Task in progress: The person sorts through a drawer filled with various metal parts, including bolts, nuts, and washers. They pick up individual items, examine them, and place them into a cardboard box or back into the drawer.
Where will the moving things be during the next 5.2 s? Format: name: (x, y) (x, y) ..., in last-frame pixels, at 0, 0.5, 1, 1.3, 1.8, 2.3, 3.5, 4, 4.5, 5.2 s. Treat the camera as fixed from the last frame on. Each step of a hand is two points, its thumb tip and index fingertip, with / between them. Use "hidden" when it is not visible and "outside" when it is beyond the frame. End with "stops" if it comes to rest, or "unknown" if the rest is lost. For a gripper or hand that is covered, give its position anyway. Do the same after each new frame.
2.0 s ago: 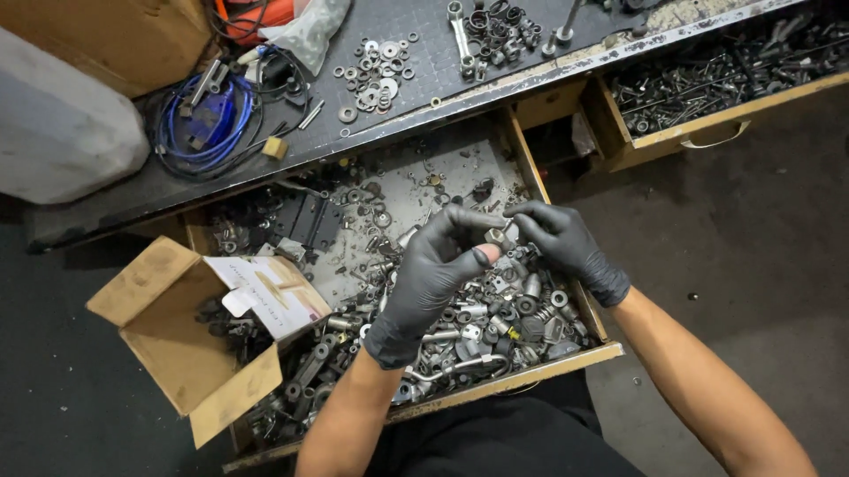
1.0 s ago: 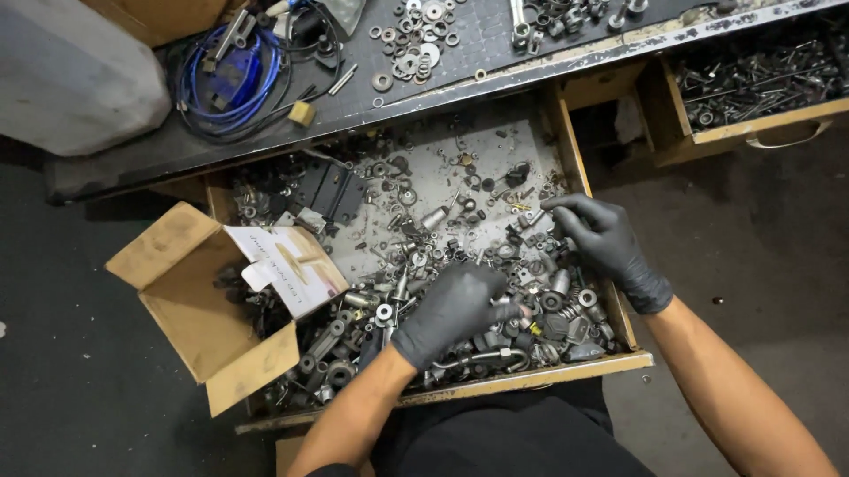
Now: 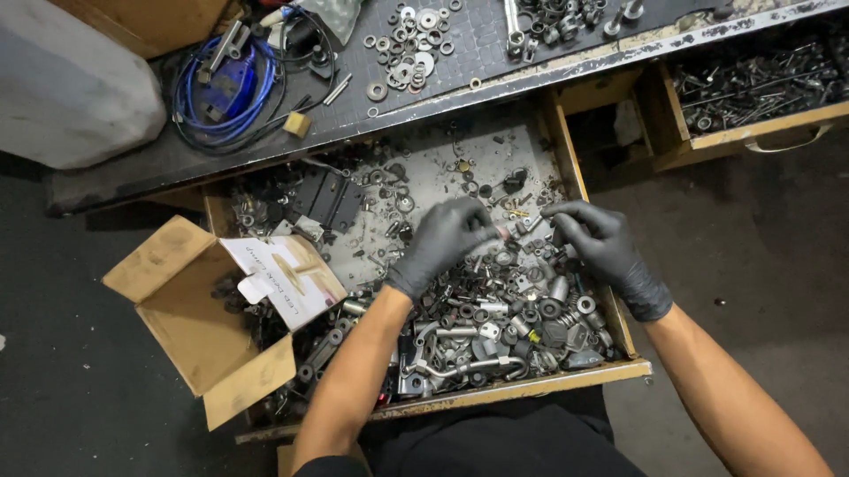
small steel washer: hidden hidden hidden hidden hidden hidden hidden (403, 226) (401, 43) hidden
left hand: (499, 237)/(490, 229) (496, 234)/(483, 186) (405, 198)/(384, 167) (383, 184)/(377, 172) (422, 225)/(422, 207) (402, 208)/(399, 197) (395, 226)/(392, 226) (409, 234)/(406, 227) (407, 50)/(394, 27) (477, 273)/(453, 228)

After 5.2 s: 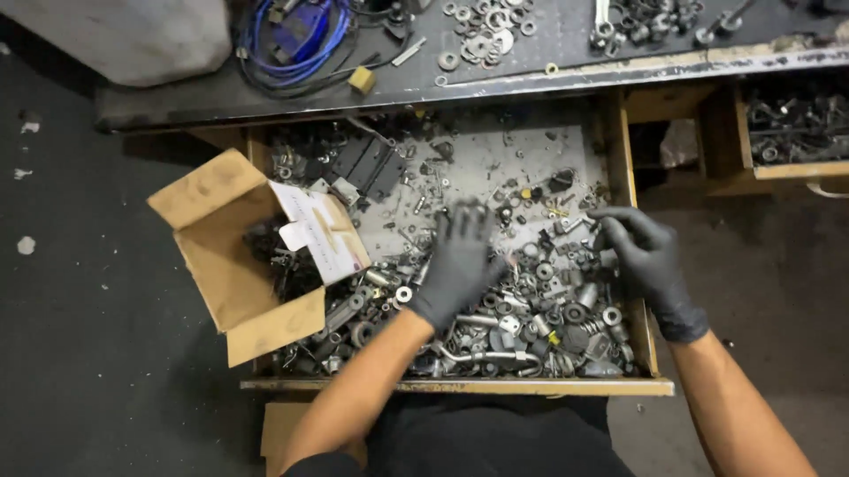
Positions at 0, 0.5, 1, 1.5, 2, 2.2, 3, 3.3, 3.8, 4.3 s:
dark grey metal hinge plate: (367, 166) (345, 175) (377, 206) (383, 216) stops
steel bolt: (578, 224) (579, 222) (578, 221) (575, 220) (511, 237) (524, 250) (525, 292) hidden hidden hidden
small dark nut: hidden hidden hidden (456, 167) (502, 246) (513, 268) (516, 294) hidden hidden hidden
left hand: (510, 261)/(493, 212) (415, 176)/(380, 139) (450, 189)/(438, 178) (472, 180)/(469, 162) (504, 249)/(503, 237) (523, 272)/(514, 227) (515, 299)/(517, 282) (437, 317)/(433, 315) (450, 314)/(449, 292) (410, 220)/(397, 200)
right hand: (602, 221)/(590, 211) (604, 223)/(589, 214) (602, 220)/(588, 209) (599, 220)/(585, 212) (515, 243)/(512, 228) (536, 244)/(523, 240) (529, 289)/(525, 285) (527, 273)/(530, 279) (553, 273)/(553, 273) (536, 288)/(556, 278)

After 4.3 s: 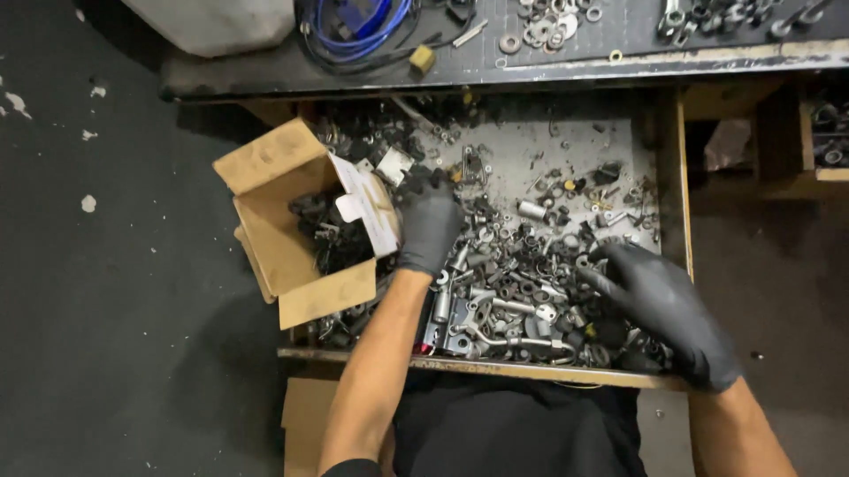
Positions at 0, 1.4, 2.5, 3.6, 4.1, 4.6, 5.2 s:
steel bolt: hidden hidden (574, 281) hidden (576, 240) (590, 256) (586, 262)
small silver hex nut: hidden hidden (548, 269) (566, 208) (565, 240) (576, 261) (578, 263)
left hand: (454, 203)/(442, 183) (459, 189)/(462, 185) (547, 267)/(561, 247) (561, 213)/(572, 191) (571, 244)/(580, 223) (576, 272)/(593, 261) (586, 273)/(587, 252)
right hand: (582, 277)/(602, 268) (599, 251)/(595, 235) (582, 294)/(591, 288) (695, 121)/(700, 112) (593, 250)/(589, 247) (591, 269)/(602, 256) (592, 267)/(600, 257)

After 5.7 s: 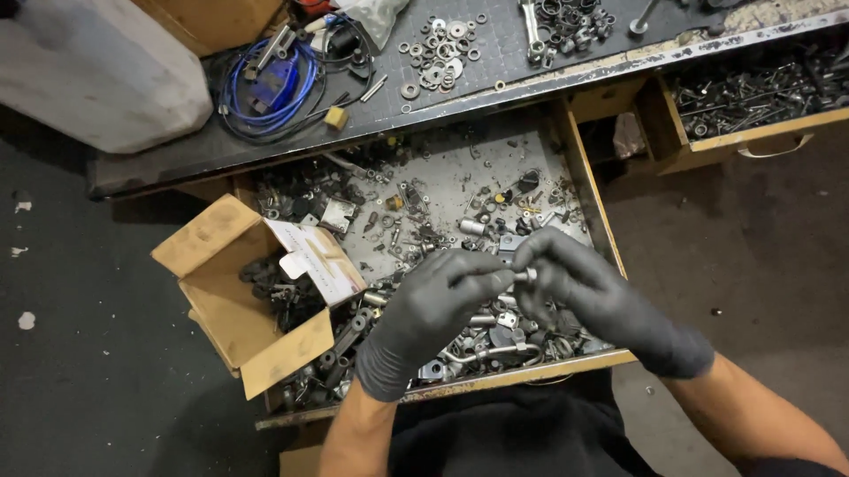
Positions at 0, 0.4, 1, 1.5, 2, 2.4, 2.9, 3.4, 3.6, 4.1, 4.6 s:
steel bolt: (524, 276) (512, 280) (488, 294) (499, 268) (489, 279) (552, 242) (660, 218) (660, 125) (660, 95) (660, 31) (635, 33)
left hand: (495, 284)/(501, 282) (499, 302)/(500, 297) (481, 274)/(480, 311) (483, 266)/(506, 257) (457, 267)/(468, 279) (451, 245)/(496, 253) (652, 220)/(633, 152) (657, 192)/(660, 177) (607, 209)/(609, 201) (502, 242)/(511, 229) (497, 266)/(503, 249)
right hand: (533, 271)/(511, 268) (519, 288)/(512, 308) (495, 306)/(497, 299) (502, 278)/(512, 269) (501, 284)/(496, 274) (556, 246)/(544, 248) (642, 216)/(620, 189) outside outside (647, 30)/(655, 17) (609, 38)/(649, 17)

